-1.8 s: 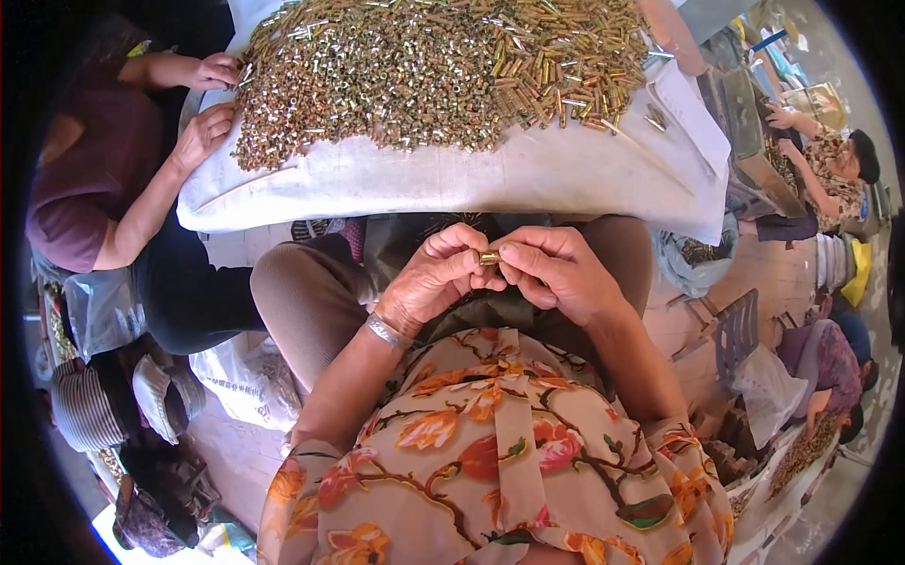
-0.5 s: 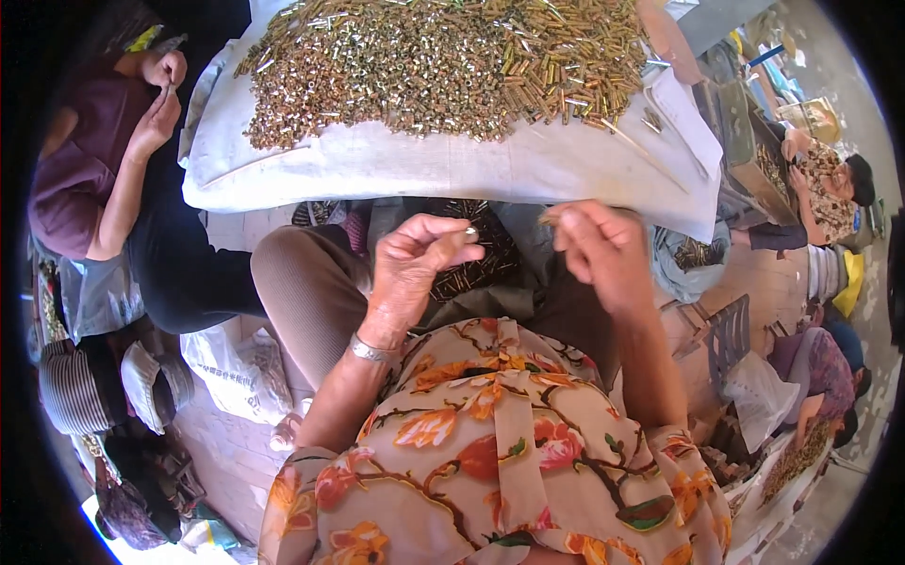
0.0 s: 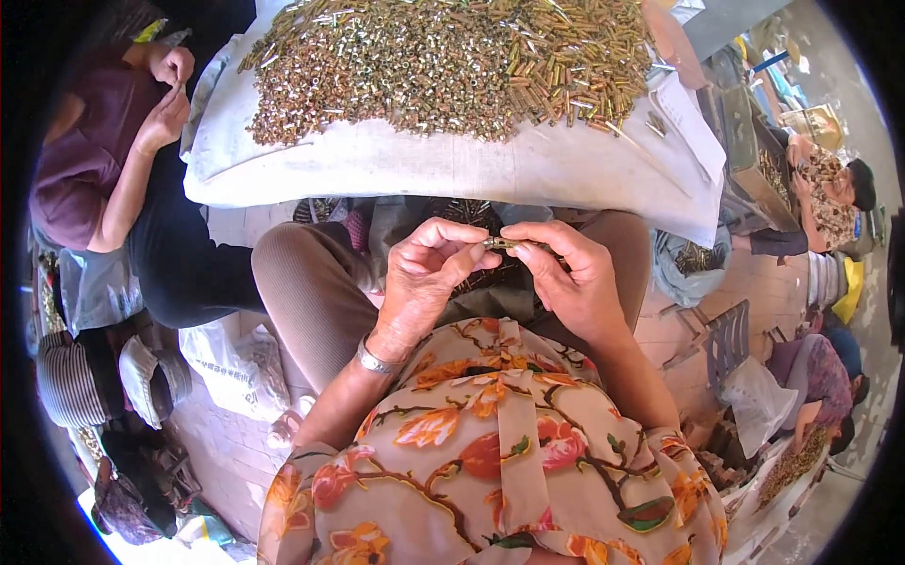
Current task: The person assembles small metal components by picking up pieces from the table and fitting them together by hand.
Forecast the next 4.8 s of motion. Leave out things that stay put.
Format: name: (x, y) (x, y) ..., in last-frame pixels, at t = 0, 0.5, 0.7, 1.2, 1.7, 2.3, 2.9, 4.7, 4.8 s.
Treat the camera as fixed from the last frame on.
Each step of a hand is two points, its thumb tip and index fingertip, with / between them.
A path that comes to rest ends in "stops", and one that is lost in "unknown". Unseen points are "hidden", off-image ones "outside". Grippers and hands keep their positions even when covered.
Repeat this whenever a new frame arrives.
brass metal sleeve: (503, 244) (501, 246) (503, 246) (496, 269) hidden hidden hidden hidden hidden
brass metal sleeve: hidden hidden hidden hidden (555, 117) (528, 175) (514, 224) hidden hidden
left hand: (475, 249)/(480, 237) (477, 253)/(479, 238) (480, 253)/(481, 238) (481, 267)/(494, 244) (488, 146)/(485, 132) (469, 190)/(476, 180) (474, 231)/(478, 222) (488, 142)/(486, 137) (487, 142)/(486, 137)
right hand: (523, 253)/(513, 236) (518, 257)/(509, 238) (519, 257)/(509, 238) (517, 266)/(499, 257) (556, 120)/(556, 125) (534, 172)/(525, 164) (519, 231)/(526, 214) (519, 100)/(522, 89) (517, 102)/(520, 89)

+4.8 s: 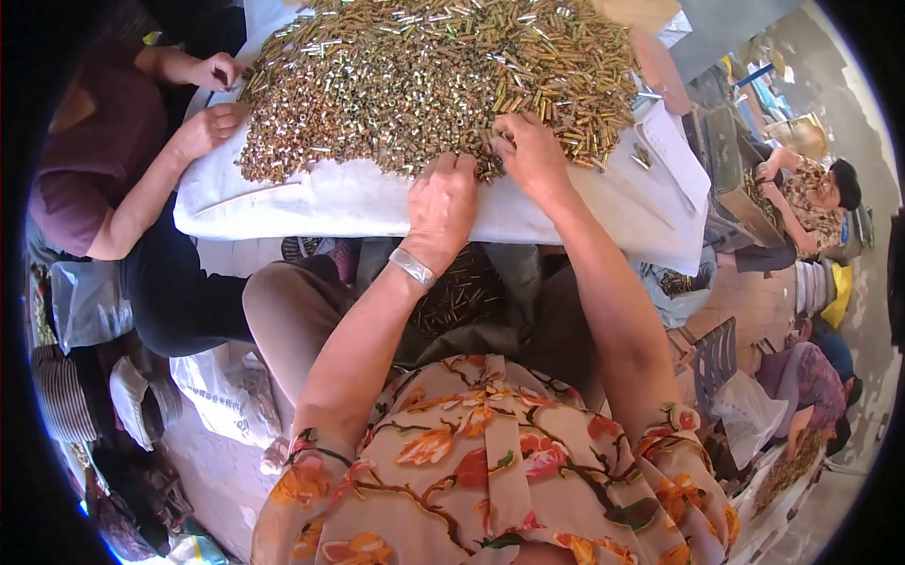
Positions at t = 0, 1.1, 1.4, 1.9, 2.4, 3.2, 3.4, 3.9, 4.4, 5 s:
brass metal sleeve: hidden (485, 261) (490, 272) (502, 303) (496, 302) hidden hidden hidden hidden hidden
brass metal sleeve: hidden hidden hidden hidden hidden hidden (546, 146) (492, 270) (487, 284) (480, 332)
left hand: (470, 181)/(469, 177) (462, 269)/(469, 254) (466, 278)/(475, 262) (485, 311)/(491, 305) (478, 303)/(487, 296) (485, 182)/(481, 173) (475, 180)/(476, 167) (458, 276)/(462, 256) (467, 291)/(463, 266) (468, 334)/(481, 315)
right hand: (501, 138)/(503, 125) (504, 271)/(495, 252) (508, 275)/(495, 259) (518, 297)/(502, 293) (515, 289)/(498, 296) (547, 140)/(552, 133) (545, 154)/(549, 144) (508, 282)/(499, 260) (505, 292)/(496, 273) (500, 330)/(488, 316)

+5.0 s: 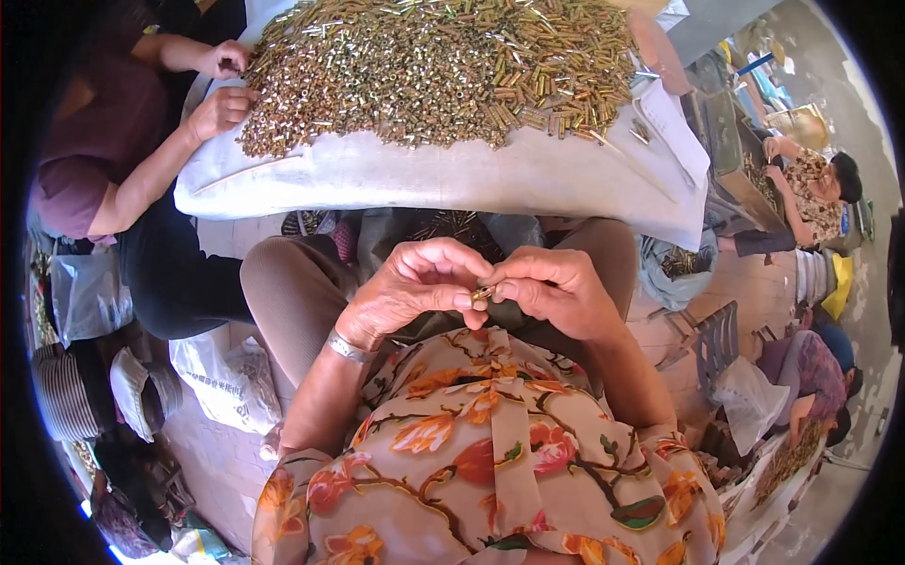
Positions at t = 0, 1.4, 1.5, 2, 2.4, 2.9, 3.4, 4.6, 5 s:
brass metal sleeve: hidden (559, 149) (542, 181) (503, 227) (500, 229) (495, 259) (496, 273) hidden hidden
left hand: (471, 296)/(485, 276) (468, 167)/(475, 154) (474, 177)/(478, 165) (469, 232)/(467, 213) (467, 237)/(455, 211) (472, 262)/(478, 243) (482, 270)/(488, 266) (463, 191)/(467, 186) (452, 212)/(457, 202)
right hand: (504, 292)/(491, 278) (562, 154)/(565, 147) (547, 187)/(541, 175) (508, 235)/(512, 217) (503, 239)/(507, 223) (512, 250)/(502, 236) (514, 264)/(499, 260) (544, 139)/(546, 131) (538, 149)/(543, 144)

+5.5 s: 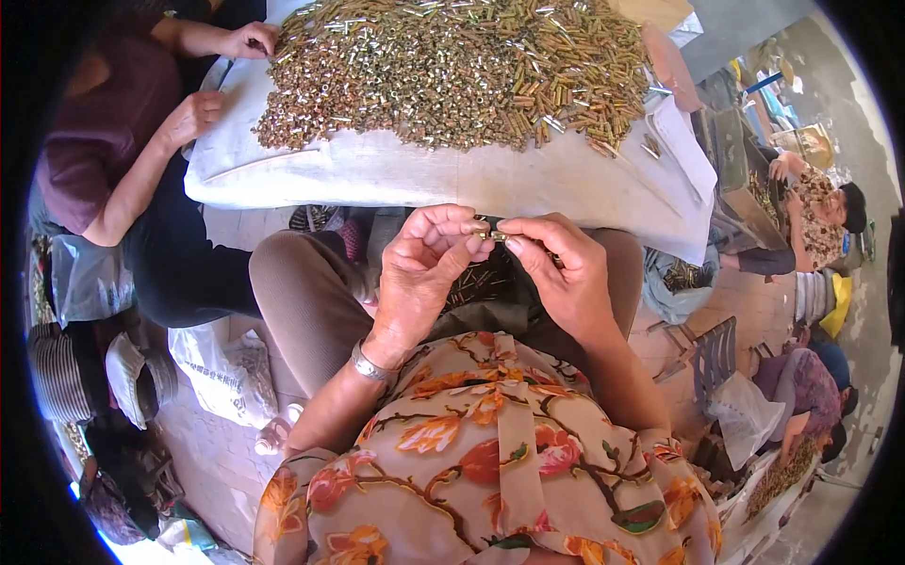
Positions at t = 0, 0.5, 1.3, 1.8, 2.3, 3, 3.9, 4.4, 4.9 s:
brass metal sleeve: (499, 236) (493, 240) (501, 275) hidden hidden hidden hidden hidden hidden
brass metal sleeve: hidden hidden hidden hidden (547, 166) (522, 181) (529, 204) (513, 234) (506, 238)
left hand: (473, 240)/(469, 214) (477, 249)/(470, 220) (492, 274)/(496, 265) (510, 149)/(514, 144) (498, 161)/(504, 153) (493, 169)/(497, 164) (488, 210)/(494, 194) (479, 237)/(478, 211) unknown
right hand: (517, 242)/(511, 224) (514, 248)/(509, 230) (524, 260)/(505, 271) (548, 134)/(552, 127) (551, 174)/(547, 155) (519, 183)/(522, 164) (533, 206)/(534, 193) (514, 241)/(519, 229) (515, 247)/(520, 233)

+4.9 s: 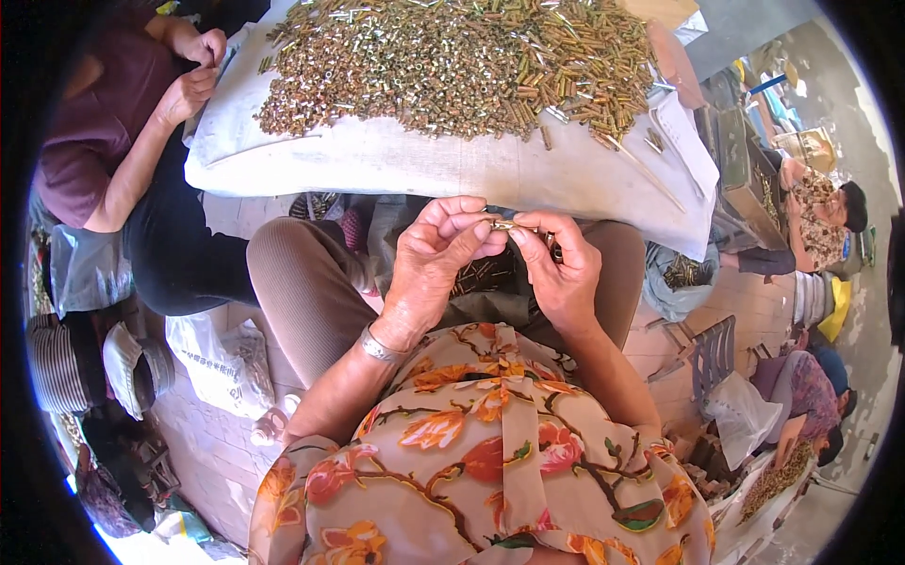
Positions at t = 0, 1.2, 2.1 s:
brass metal sleeve: (509, 226) (486, 213) hidden
right hand: (518, 235)/(524, 221) (553, 195)/(498, 208) (574, 197)/(514, 194)

